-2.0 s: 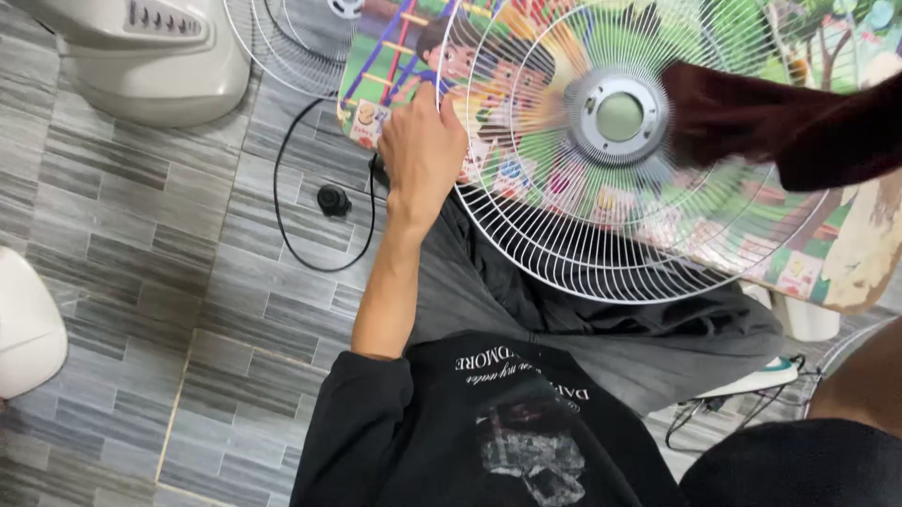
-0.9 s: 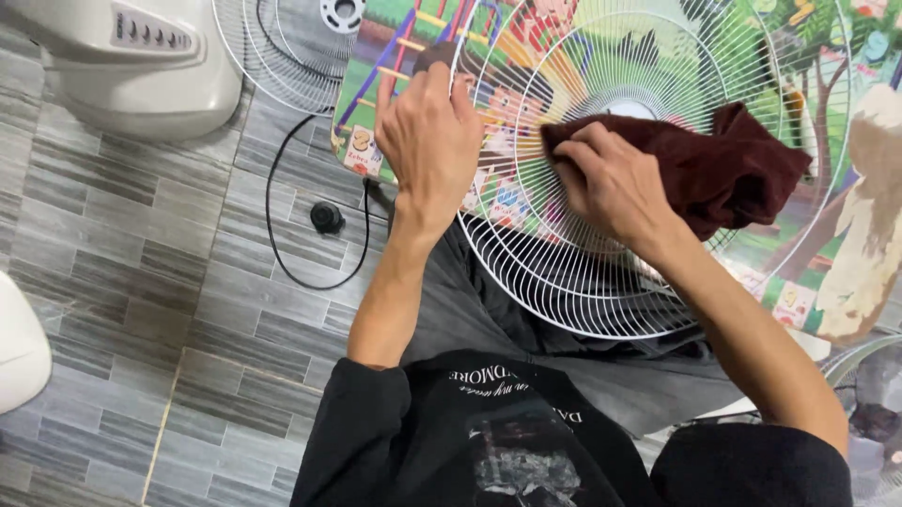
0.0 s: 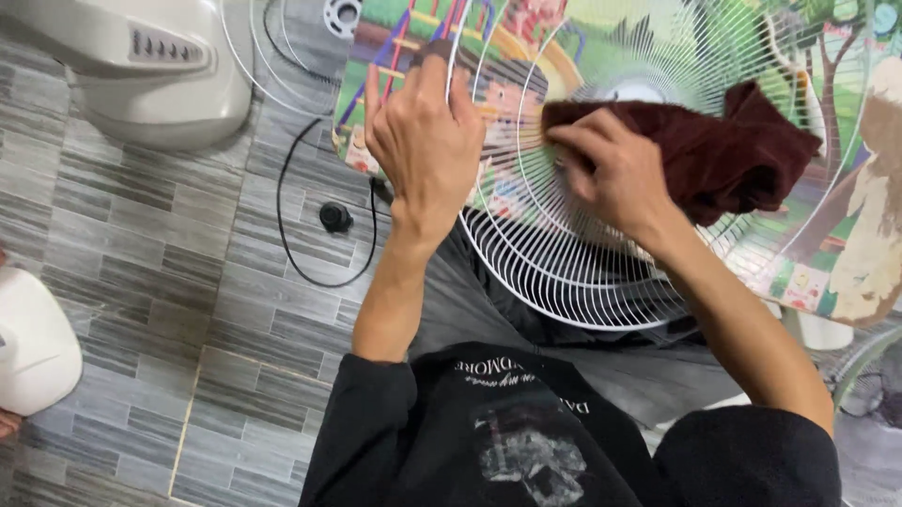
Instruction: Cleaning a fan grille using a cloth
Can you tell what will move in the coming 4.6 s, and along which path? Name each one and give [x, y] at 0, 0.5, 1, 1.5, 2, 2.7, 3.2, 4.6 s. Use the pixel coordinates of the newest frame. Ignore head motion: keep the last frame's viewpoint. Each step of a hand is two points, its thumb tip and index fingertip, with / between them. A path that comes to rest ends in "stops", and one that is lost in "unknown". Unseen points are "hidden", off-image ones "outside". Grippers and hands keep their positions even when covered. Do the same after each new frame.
white wire fan grille: [633, 130] [628, 135] [622, 136] [623, 137] [625, 139] [615, 145] [620, 140] [612, 143]
dark maroon cloth: [705, 155] [697, 159] [680, 159] [730, 157] [740, 154] [737, 151] [715, 148] [711, 160]
left hand: [453, 82]/[447, 103] [454, 80]/[451, 102] [450, 80]/[449, 99] [450, 77]/[448, 93] [447, 77]/[445, 96] [459, 81]/[459, 99] [447, 88]/[450, 99] [445, 121]/[439, 129]
right hand: [567, 154]/[558, 135] [569, 152]/[569, 137] [545, 160]/[537, 134] [607, 135]/[600, 112] [628, 96]/[624, 80] [595, 135]/[592, 124] [586, 142]/[572, 127] [610, 171]/[593, 145]

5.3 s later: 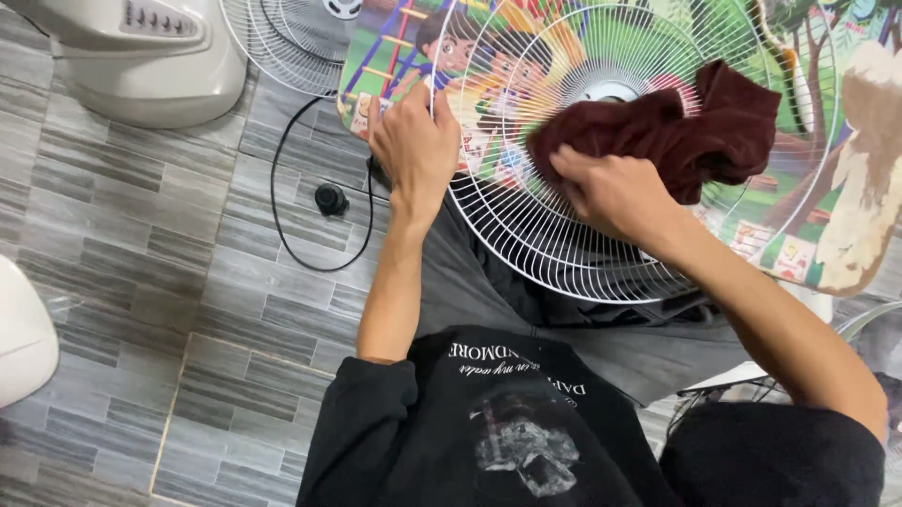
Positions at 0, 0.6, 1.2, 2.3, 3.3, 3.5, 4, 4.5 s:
white wire fan grille: [606, 113] [617, 129] stops
dark maroon cloth: [676, 137] [732, 135] [681, 136] [704, 95] [699, 124] [682, 148] [698, 129] [717, 121]
left hand: [439, 99]/[436, 109] [471, 50]/[440, 51] [460, 46]/[453, 36] [461, 22]/[455, 8] [460, 18]/outside [462, 22]/outside [468, 22]/outside [469, 18]/[464, 22]
right hand: [571, 187]/[560, 155] [768, 128]/[743, 81] [562, 150]/[547, 107] outside [576, 121]/[565, 96] [618, 68]/[610, 42] [565, 93]/[572, 87] [572, 71]/[577, 62]

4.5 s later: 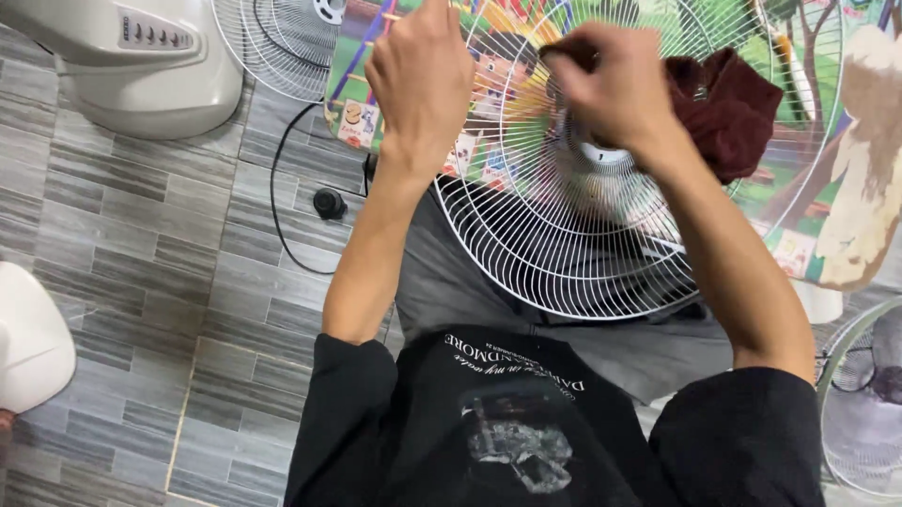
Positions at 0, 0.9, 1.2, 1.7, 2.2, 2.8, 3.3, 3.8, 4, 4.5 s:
white wire fan grille: [606, 123] [611, 125] [612, 127] [606, 133] [594, 132] [606, 124] [596, 130] [583, 129] [588, 131] [589, 124]
dark maroon cloth: [716, 113] [725, 137] [702, 167] [792, 167] [700, 123] [710, 121] [711, 123] [701, 120] [702, 118] [690, 134]
left hand: [444, 14]/[439, 19] [440, 26]/[430, 39] [435, 19]/[426, 44] [427, 28]/[421, 15] [412, 26]/[406, 7] [420, 15]/[411, 25] [420, 13]/[413, 31] [407, 18]/[409, 29] [408, 19]/[402, 30] [411, 13]/[411, 20]
right hand: [560, 64]/[565, 53] [610, 175]/[613, 159] [624, 270]/[603, 247] [890, 80]/[881, 75] [567, 119]/[571, 71] [569, 127]/[580, 63] [593, 101]/[596, 52] [592, 100]/[595, 48] [586, 121]/[584, 68] [557, 117]/[557, 63]

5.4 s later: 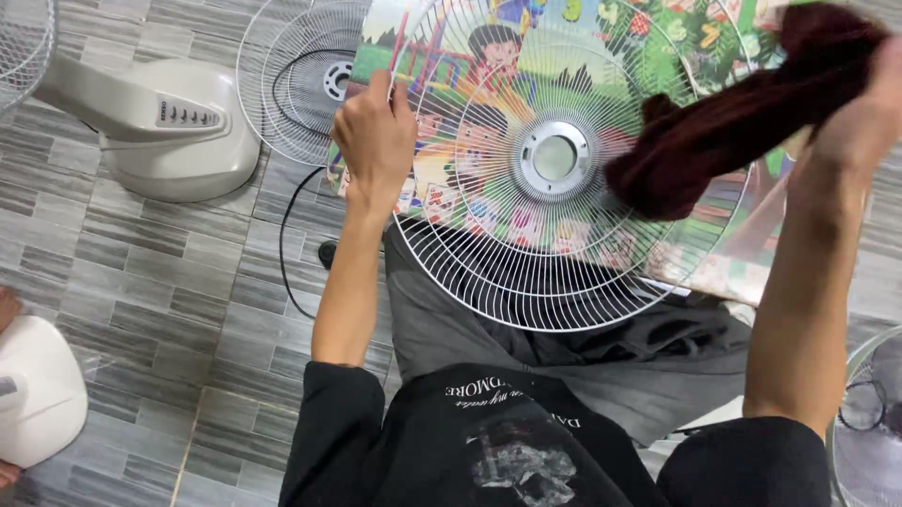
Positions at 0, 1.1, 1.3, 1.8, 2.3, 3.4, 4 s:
dark maroon cloth: [733, 124] [651, 139] [656, 127] [673, 133] [671, 145] [657, 153] [689, 146]
right hand: [878, 52]/[822, 29] [541, 134]/[534, 101] [539, 100]/[548, 50] [569, 98]/[591, 54] [572, 110]/[598, 69] [563, 96]/[577, 64] [803, 90]/[778, 96]

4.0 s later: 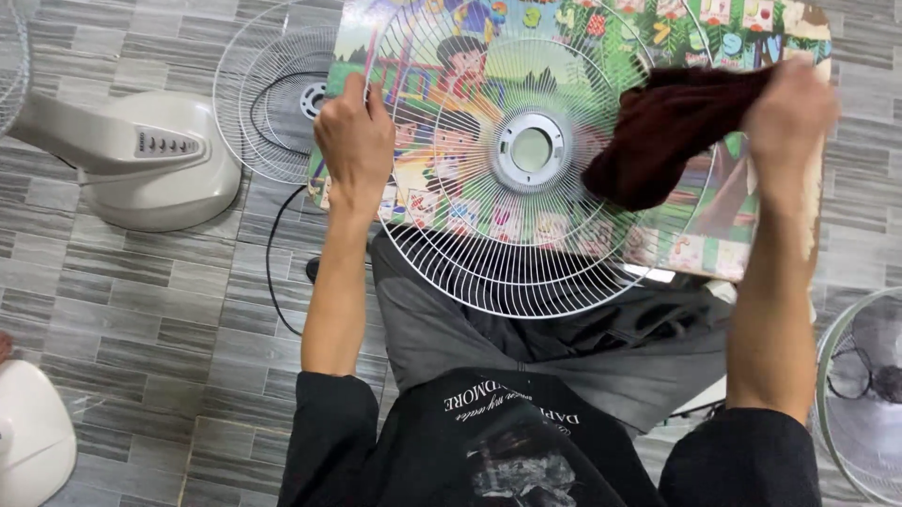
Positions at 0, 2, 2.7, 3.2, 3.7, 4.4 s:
white wire fan grille: [531, 149] [521, 138] [535, 135] [543, 120] [550, 124] [543, 133]
dark maroon cloth: [669, 127] [573, 199] [648, 202] [706, 204] [705, 192] [640, 103]
left hand: [374, 87]/[375, 89] [369, 92]/[367, 101] [368, 83]/[360, 98] [357, 45]/[353, 56] [368, 41]/[365, 53] [388, 50]/[388, 69]
right hand: [776, 65]/[753, 71] [533, 255]/[513, 223] unknown

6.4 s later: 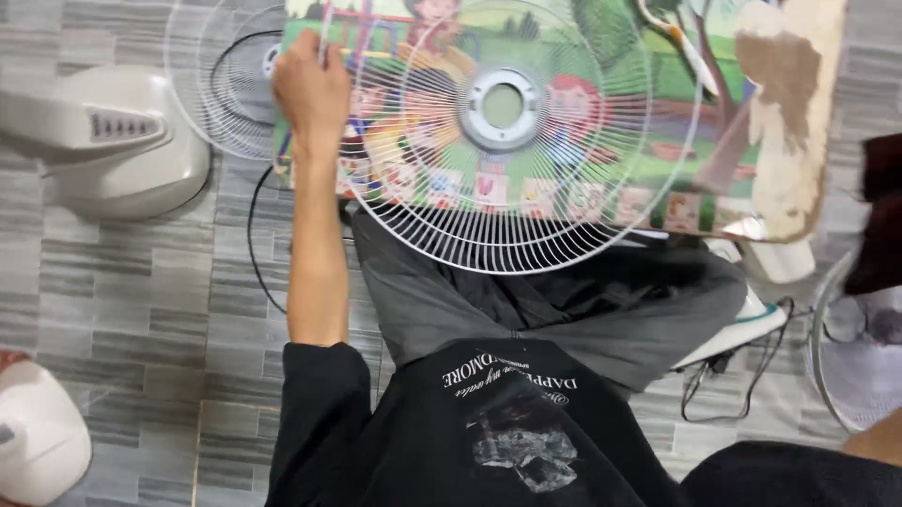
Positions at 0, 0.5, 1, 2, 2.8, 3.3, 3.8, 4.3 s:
dark maroon cloth: hidden hidden [755, 148] [573, 157] [593, 169] [553, 95] stops
left hand: [329, 51]/[325, 58] [329, 61]/[321, 61] [355, 95]/[284, 61] [342, 98]/[333, 81] [349, 90]/[334, 73] [343, 93]/[327, 68] [347, 92]/[334, 75] [350, 94]/[333, 73]

